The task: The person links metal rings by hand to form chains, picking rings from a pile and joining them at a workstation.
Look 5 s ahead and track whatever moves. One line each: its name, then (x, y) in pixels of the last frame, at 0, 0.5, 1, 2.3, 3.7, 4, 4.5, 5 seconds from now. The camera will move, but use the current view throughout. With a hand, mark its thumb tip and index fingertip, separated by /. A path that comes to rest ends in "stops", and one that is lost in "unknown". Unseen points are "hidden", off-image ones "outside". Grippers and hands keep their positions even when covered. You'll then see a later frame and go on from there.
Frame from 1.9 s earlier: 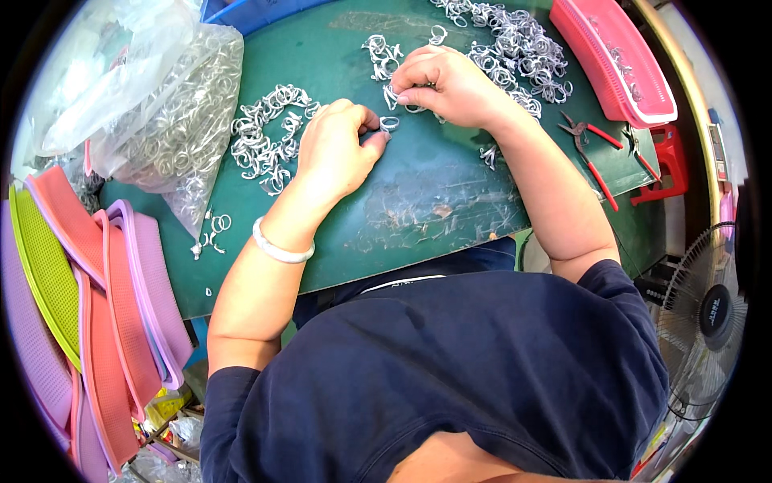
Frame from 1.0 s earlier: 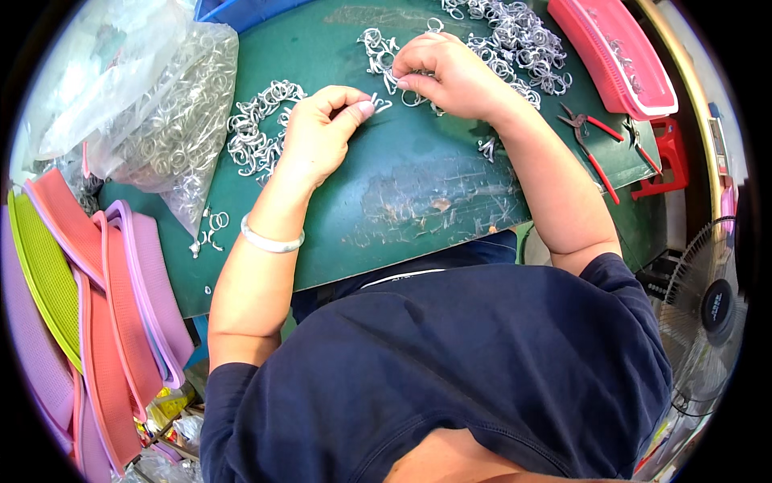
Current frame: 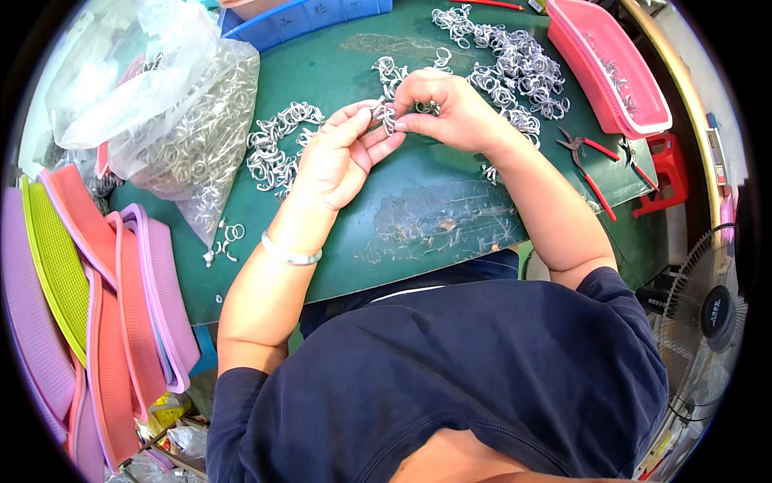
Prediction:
small bunch of silver metal rings: (384, 115) (383, 120) (388, 117) (378, 112) (391, 118) (385, 113) (349, 137) hidden
small bunch of silver metal rings: (427, 107) (427, 107) (427, 107) (427, 107) (427, 107) (427, 107) (415, 106) (394, 109)
left hand: (362, 111)/(378, 104) (354, 110)/(372, 110) (367, 116)/(366, 108) (383, 120)/(384, 114) (376, 119)/(382, 119) (375, 118)/(379, 115) (340, 145)/(331, 134) (379, 127)/(373, 116)
right hand: (404, 123)/(401, 108) (406, 124)/(405, 111) (409, 120)/(406, 110) (398, 122)/(395, 110) (402, 118)/(380, 82) (414, 126)/(402, 97) (414, 117)/(404, 99) (399, 121)/(386, 86)

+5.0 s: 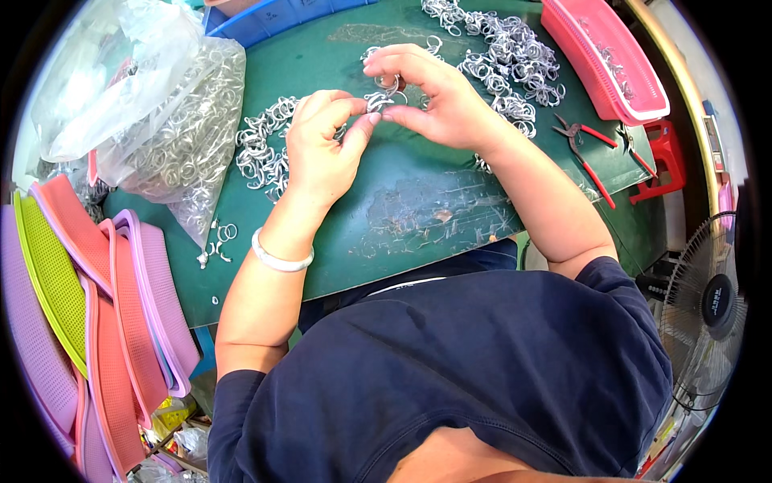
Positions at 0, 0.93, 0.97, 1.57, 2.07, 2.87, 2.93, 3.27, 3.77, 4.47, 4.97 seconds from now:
small bunch of silver metal rings: (381, 99) (375, 108) (374, 107) (383, 92) (376, 98) (370, 91) (369, 90) (367, 89) (357, 89) (358, 101) (328, 125)
left hand: (369, 118)/(363, 107) (351, 101)/(361, 102) (350, 101)/(359, 102) (356, 107)/(363, 102) (340, 100)/(352, 102) (344, 104)/(348, 95) (346, 105)/(349, 94) (351, 111)/(349, 97) (349, 106)/(346, 98) (345, 107)/(339, 97) (331, 124)/(324, 117)
right hand: (390, 111)/(374, 76) (392, 117)/(357, 68) (392, 117)/(358, 67) (393, 103)/(379, 60) (390, 109)/(368, 59) (391, 102)/(381, 64) (392, 100)/(385, 70) (398, 96)/(398, 86) (394, 106)/(388, 92) (401, 80)/(390, 64) (382, 80)/(369, 47)

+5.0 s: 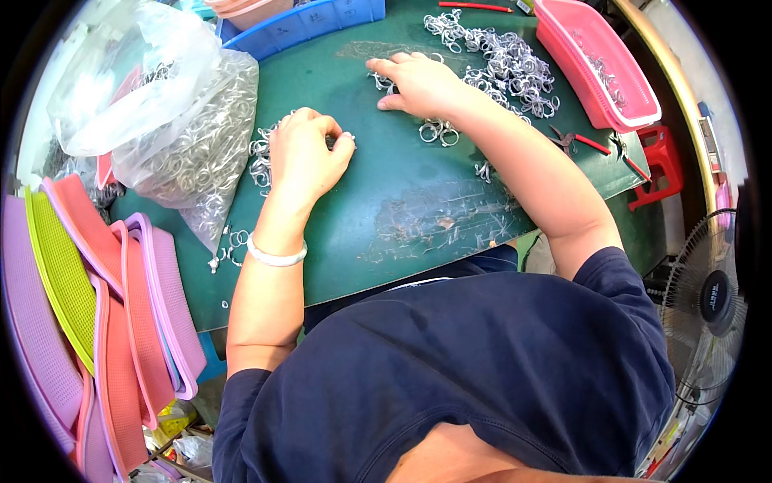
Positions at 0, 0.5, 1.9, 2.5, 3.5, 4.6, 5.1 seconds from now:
tangled cluster of silver metal rings: (384, 80) (377, 106) (391, 119) (379, 114) (358, 112) (379, 137) (389, 122)
left hand: (339, 138)/(333, 130) (365, 123)/(357, 100) (376, 131)/(374, 104) (360, 116)/(371, 108) (334, 107)/(370, 110) (396, 139)/(382, 122) (377, 128)/(379, 125)
right hand: (387, 95)/(374, 64) (392, 109)/(378, 94) (407, 123)/(390, 107) (404, 127)/(398, 112) (407, 117)/(395, 92) (396, 127)/(382, 93) (397, 127)/(381, 88)

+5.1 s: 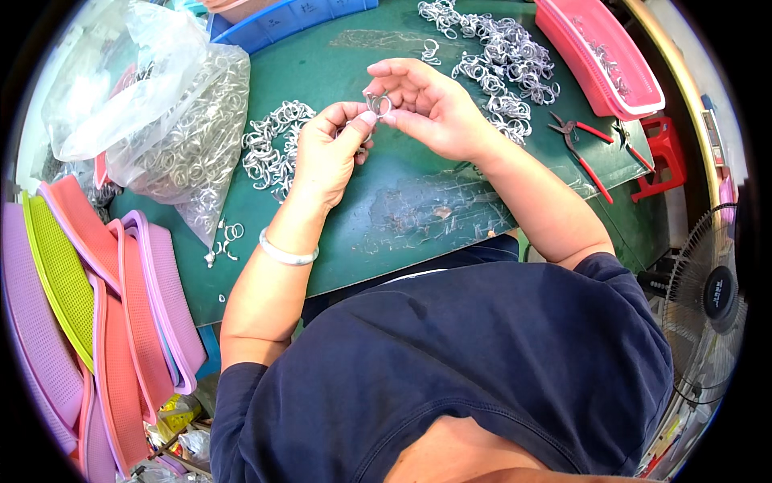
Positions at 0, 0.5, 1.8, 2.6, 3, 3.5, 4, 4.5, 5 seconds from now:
tangled cluster of silver metal rings: (376, 107) (378, 102) (362, 121) (374, 115) (380, 118) (387, 111) (383, 114) (372, 145) (326, 129)
bunch of linked silver metal rings: hidden hidden hidden hidden hidden (421, 119) (421, 119) (421, 119) (418, 102)
left hand: (371, 116)/(373, 113) (372, 116)/(376, 116) (363, 126)/(341, 61) (384, 132)/(370, 102) (375, 132)/(368, 86) (380, 131)/(376, 90) (385, 132)/(376, 88) (364, 114)/(385, 108) (341, 127)/(326, 109)
right hand: (391, 114)/(373, 75) (396, 86)/(386, 94) (383, 114)/(377, 110) (397, 106)/(392, 106) (382, 135)/(375, 112) (390, 129)/(378, 84) (392, 129)/(375, 84) (390, 128)/(365, 88) (421, 120)/(411, 85)

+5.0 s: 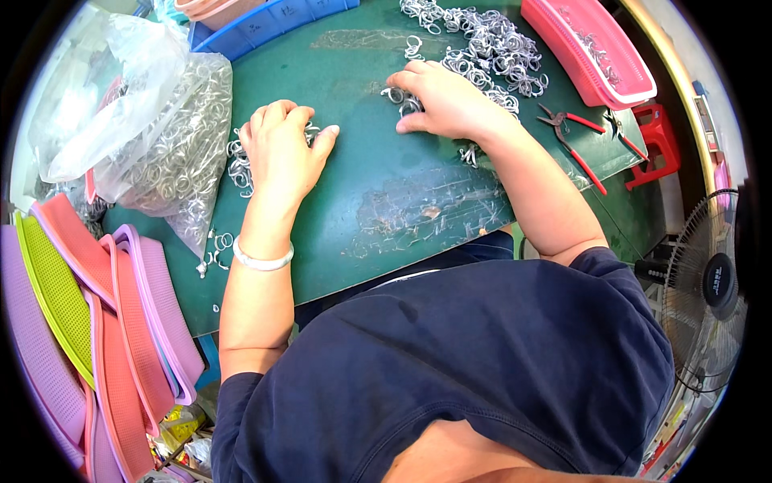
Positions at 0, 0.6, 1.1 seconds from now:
bunch of linked silver metal rings: (403, 100) (401, 112) (384, 118)
left hand: (325, 130)/(309, 113) (369, 146)/(357, 113) (372, 135)/(361, 122)
right hand: (406, 119)/(394, 83) (406, 120)/(395, 103) (383, 132)/(369, 108)

